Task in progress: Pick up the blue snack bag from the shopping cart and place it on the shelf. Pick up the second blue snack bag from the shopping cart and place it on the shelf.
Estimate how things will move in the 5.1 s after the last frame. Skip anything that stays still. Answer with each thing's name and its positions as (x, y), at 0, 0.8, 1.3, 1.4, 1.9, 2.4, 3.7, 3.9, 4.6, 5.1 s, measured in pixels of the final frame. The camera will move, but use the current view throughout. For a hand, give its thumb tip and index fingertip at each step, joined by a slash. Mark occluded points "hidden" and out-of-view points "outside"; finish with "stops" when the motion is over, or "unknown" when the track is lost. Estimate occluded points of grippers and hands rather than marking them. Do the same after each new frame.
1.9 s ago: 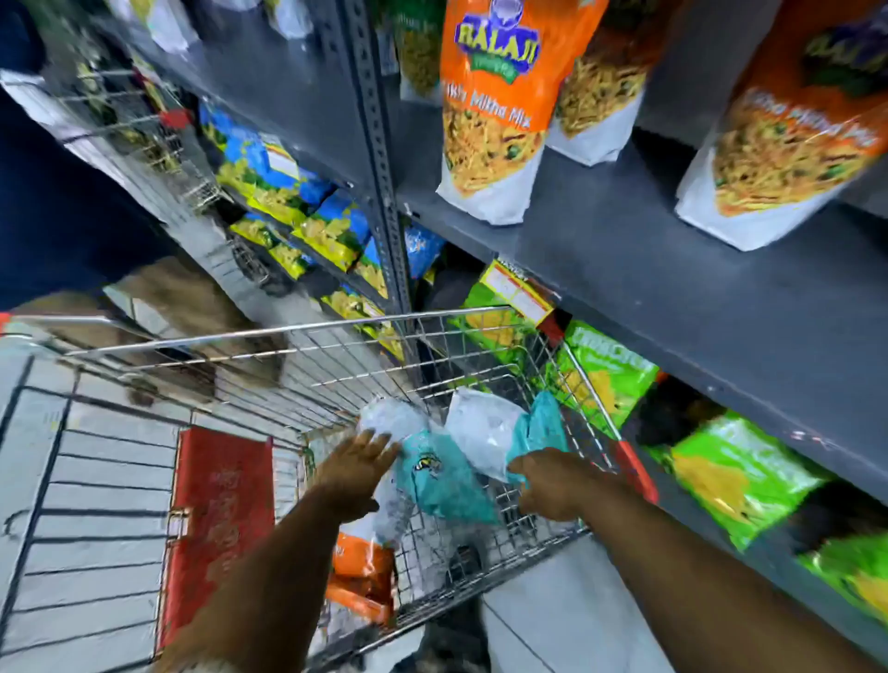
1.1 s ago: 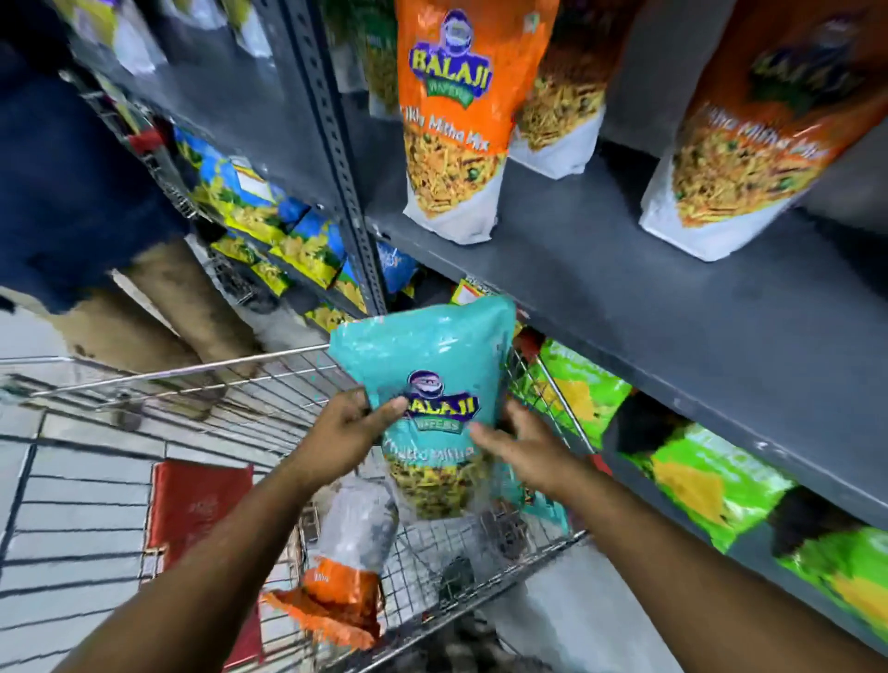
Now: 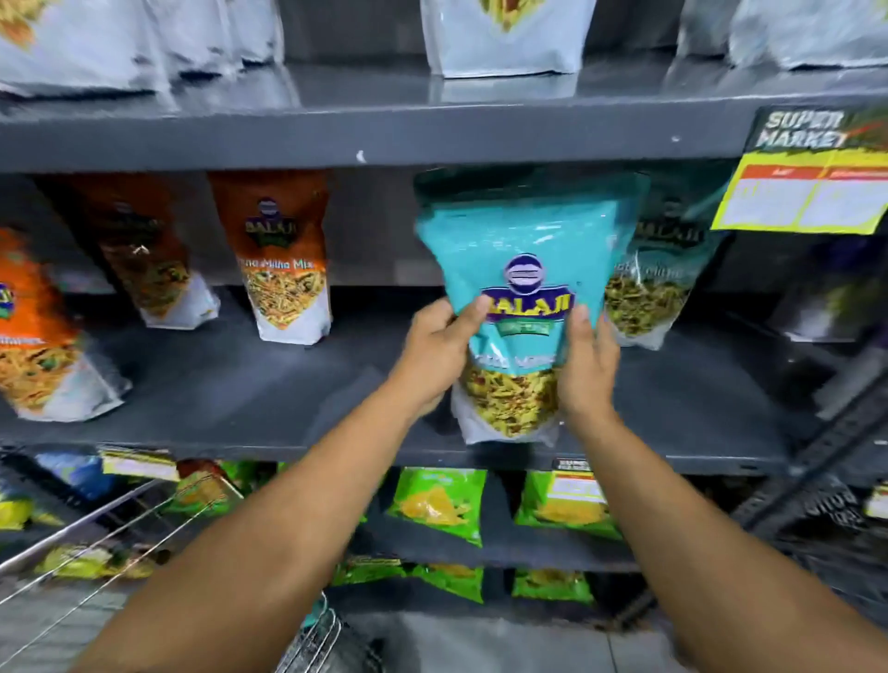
teal Balaji snack bag: (520, 312) (683, 323) hidden hidden hidden hidden (686, 318) stops
teal Balaji snack bag: (219, 600) (219, 600) (219, 600) (219, 600) (246, 592) (238, 598) (513, 320) (547, 319) (507, 403) (507, 403)
left hand: (498, 304)/(510, 302) (639, 320)/(647, 323) (129, 620)/(120, 612) outside (218, 642)/(225, 590) (207, 631)/(213, 592) (449, 324)/(469, 336) (486, 323)/(500, 335) (111, 587)/(90, 585) outside
right hand: (583, 309)/(566, 302) (756, 317)/(722, 318) (365, 487)/(370, 472) (297, 525)/(299, 506) (223, 567)/(235, 559) (261, 543)/(263, 530) (557, 339)/(525, 342) (597, 345)/(565, 334) (334, 530)/(340, 514) (145, 654)/(153, 628)

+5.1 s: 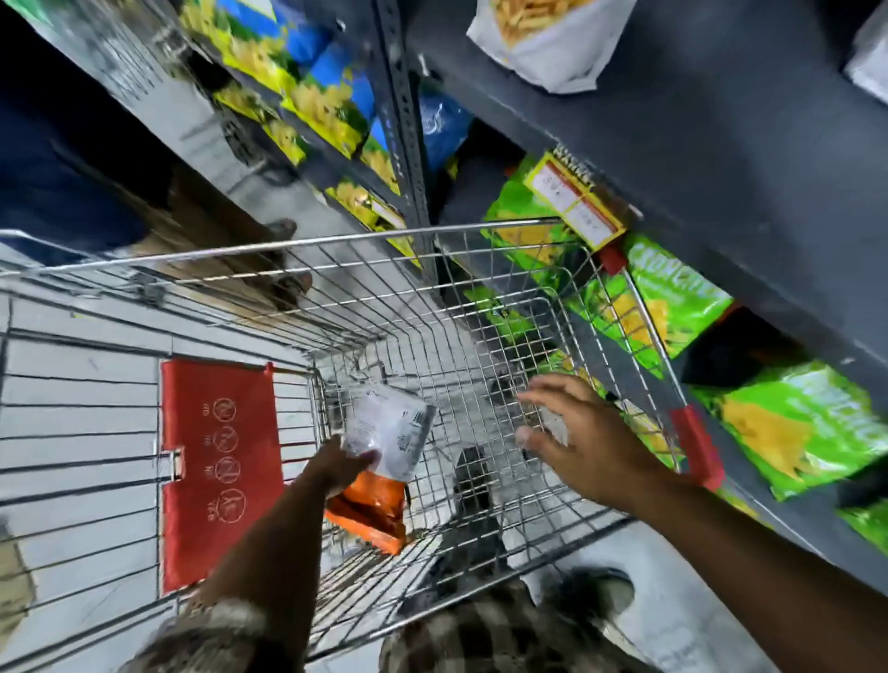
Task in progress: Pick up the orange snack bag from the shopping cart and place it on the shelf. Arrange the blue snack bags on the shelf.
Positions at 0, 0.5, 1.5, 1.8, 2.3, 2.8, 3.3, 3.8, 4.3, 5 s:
orange Balaji snack bag: (377, 469) (374, 473) outside outside outside outside outside outside stops
left hand: (380, 460)/(349, 460) (386, 422)/(379, 428) outside/(779, 19) (711, 131)/(695, 47) (757, 207)/(718, 7) (741, 176)/outside (767, 188)/outside outside outside outside
right hand: (521, 432)/(516, 398) (517, 429)/(509, 392) (865, 65)/outside (830, 27)/outside outside unknown

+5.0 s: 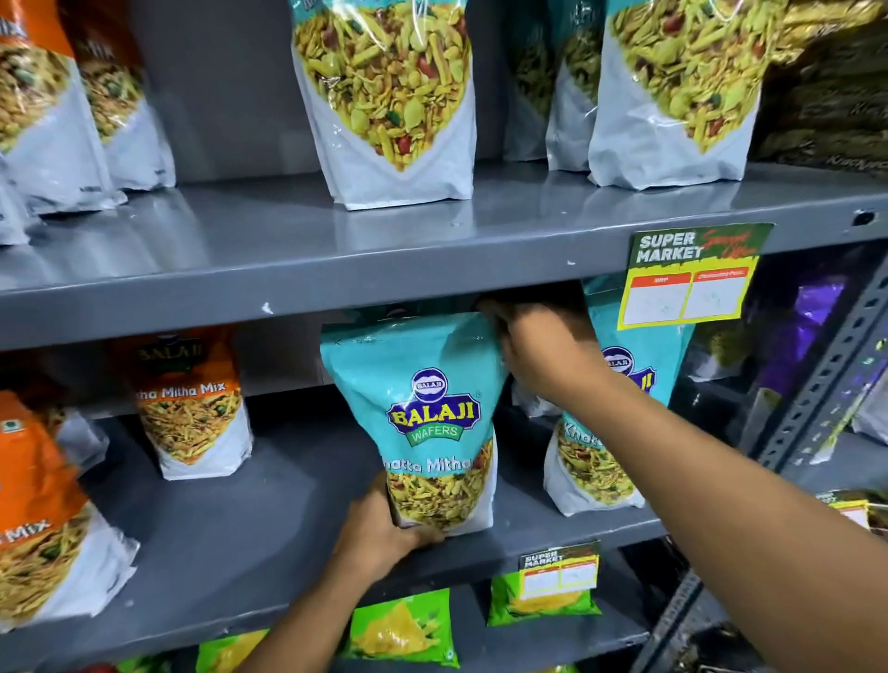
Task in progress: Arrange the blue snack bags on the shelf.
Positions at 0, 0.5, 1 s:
teal Balaji snack bag: (613, 409) (601, 412) (593, 401)
left hand: (448, 536)/(412, 483) (605, 563)/(540, 463) (619, 502)/(568, 441)
right hand: (495, 318)/(477, 294) (552, 320)/(549, 312) (695, 311)/(696, 300)

